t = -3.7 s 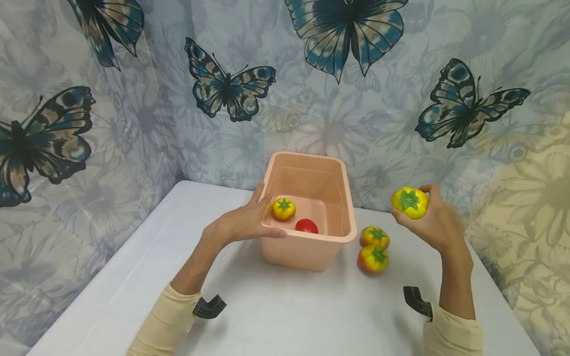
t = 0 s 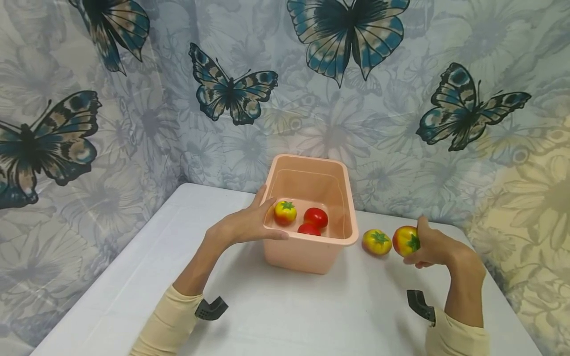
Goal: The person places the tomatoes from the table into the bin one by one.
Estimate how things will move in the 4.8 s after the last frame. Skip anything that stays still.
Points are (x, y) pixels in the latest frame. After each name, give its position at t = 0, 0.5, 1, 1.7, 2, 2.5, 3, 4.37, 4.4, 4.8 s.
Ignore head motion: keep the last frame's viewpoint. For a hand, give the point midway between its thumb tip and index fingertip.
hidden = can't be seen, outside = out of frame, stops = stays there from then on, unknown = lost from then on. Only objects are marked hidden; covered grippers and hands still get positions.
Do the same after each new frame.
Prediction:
yellow-red toy tomato: (407, 241) (407, 237) (386, 211) (282, 225) stops
right hand: (419, 243) (417, 237) (391, 213) (352, 206) (356, 205) (361, 205) (372, 205) (384, 234) (384, 235) (385, 244)

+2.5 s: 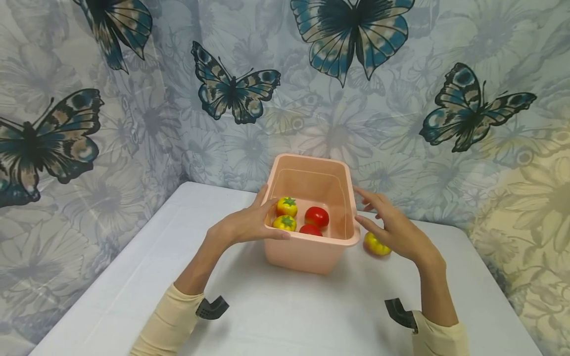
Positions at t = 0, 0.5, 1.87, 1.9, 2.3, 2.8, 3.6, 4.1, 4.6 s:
yellow-red toy tomato: (377, 244) (377, 244) (377, 244) (377, 244) (377, 243) (387, 218) (384, 202) (305, 221) (305, 216)
right hand: (363, 206) (375, 206) (386, 235) (386, 236) (387, 245) (395, 220) (388, 196) (353, 199) (356, 201)

